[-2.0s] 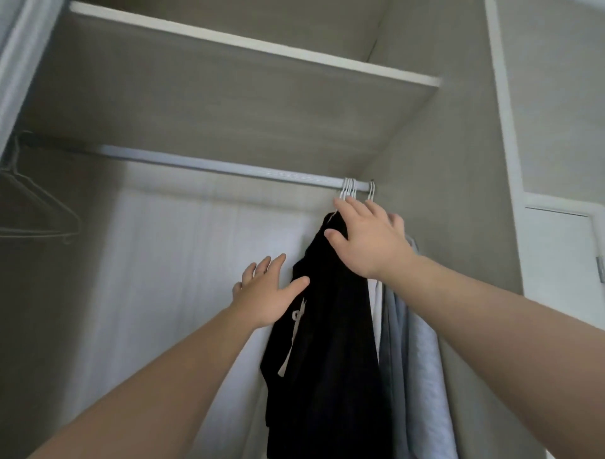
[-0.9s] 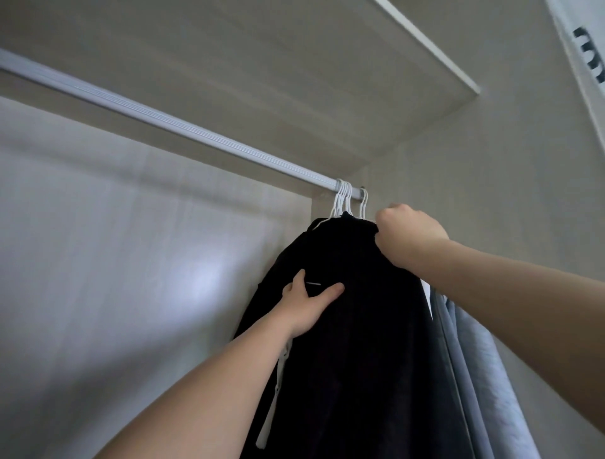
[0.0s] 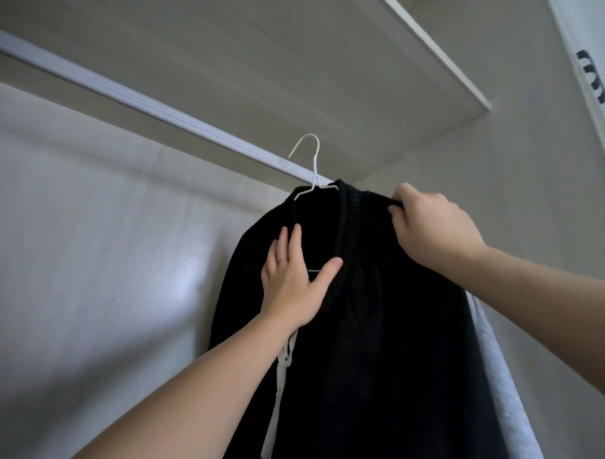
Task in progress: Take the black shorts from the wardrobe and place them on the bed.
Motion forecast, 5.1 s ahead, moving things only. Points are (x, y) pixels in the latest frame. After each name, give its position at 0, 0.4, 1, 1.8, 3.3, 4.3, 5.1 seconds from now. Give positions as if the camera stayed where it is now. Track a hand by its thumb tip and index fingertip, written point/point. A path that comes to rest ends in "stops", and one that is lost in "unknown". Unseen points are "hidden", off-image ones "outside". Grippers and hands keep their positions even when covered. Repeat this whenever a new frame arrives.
black shorts with white drawstring on a hanger: (359, 336) (449, 395) hidden hidden hidden hidden hidden
left hand: (334, 257)/(296, 222) (356, 242)/(349, 224) outside unknown
right hand: (394, 202)/(403, 207) (534, 230)/(543, 231) unknown

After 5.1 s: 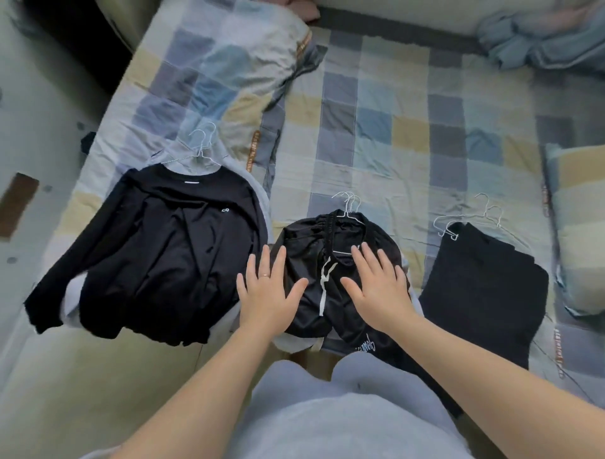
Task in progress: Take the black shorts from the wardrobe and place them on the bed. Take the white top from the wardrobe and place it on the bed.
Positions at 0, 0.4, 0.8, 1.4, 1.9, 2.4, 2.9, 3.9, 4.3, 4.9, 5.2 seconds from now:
left hand: (301, 276)/(279, 245) (290, 327)/(252, 296) outside outside unknown
right hand: (345, 274)/(356, 243) (316, 310)/(309, 268) (296, 448)/(265, 397) outside unknown

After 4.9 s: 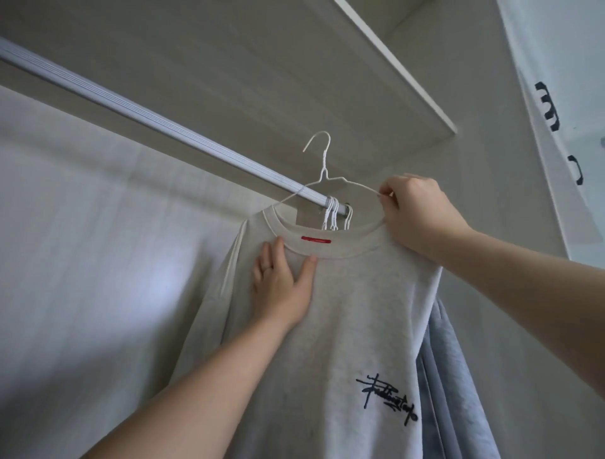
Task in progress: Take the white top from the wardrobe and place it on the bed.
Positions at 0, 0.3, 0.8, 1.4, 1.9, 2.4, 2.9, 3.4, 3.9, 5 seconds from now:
white sweatshirt with black logo on a hanger: (326, 350) (383, 387) outside hidden hidden hidden hidden hidden hidden hidden
left hand: (308, 255)/(277, 235) (339, 228)/(305, 205) (545, 166)/(526, 197) unknown
right hand: (386, 192)/(384, 199) (502, 197)/(494, 203) outside unknown

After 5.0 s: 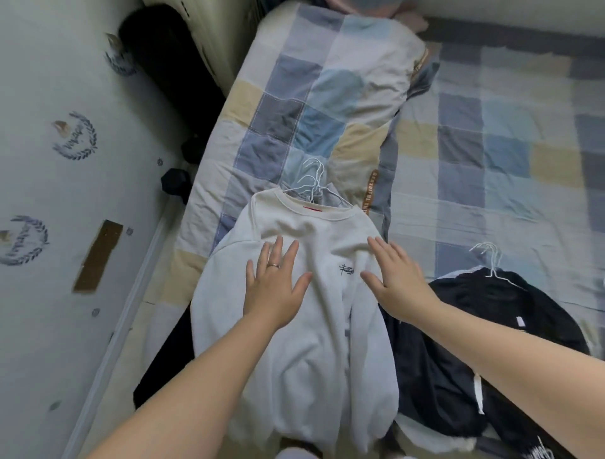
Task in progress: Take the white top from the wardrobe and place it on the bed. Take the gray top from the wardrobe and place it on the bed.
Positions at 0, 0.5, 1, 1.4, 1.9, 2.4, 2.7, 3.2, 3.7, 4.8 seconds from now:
left hand: (306, 270)/(293, 241) outside/(283, 402) outside outside unknown
right hand: (364, 268)/(371, 236) (426, 420)/(408, 340) outside outside unknown

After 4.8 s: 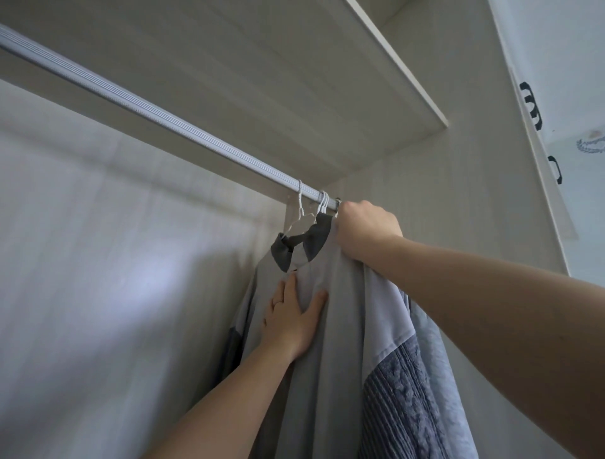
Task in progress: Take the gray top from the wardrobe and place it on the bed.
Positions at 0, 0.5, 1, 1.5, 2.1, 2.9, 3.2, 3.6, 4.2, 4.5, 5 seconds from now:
gray top with dark collar and knit sleeves on a hanger: (326, 350) (347, 341) outside hidden hidden hidden hidden hidden hidden hidden hidden
left hand: (322, 289)/(291, 269) (334, 260)/(297, 229) (442, 224)/(406, 208) outside unknown
right hand: (348, 221)/(346, 223) (381, 193)/(388, 197) outside unknown

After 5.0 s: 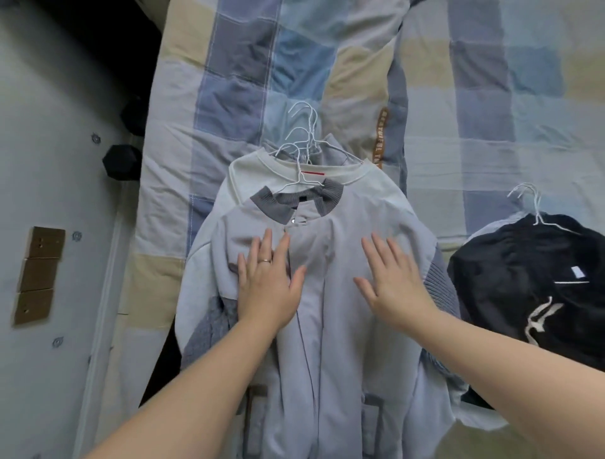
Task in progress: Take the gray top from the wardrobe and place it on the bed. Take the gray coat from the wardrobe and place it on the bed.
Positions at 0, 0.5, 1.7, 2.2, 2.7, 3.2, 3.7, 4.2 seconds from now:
left hand: (301, 264)/(284, 231) (349, 397)/(289, 338) unknown
right hand: (355, 274)/(367, 239) (432, 371)/(422, 292) unknown

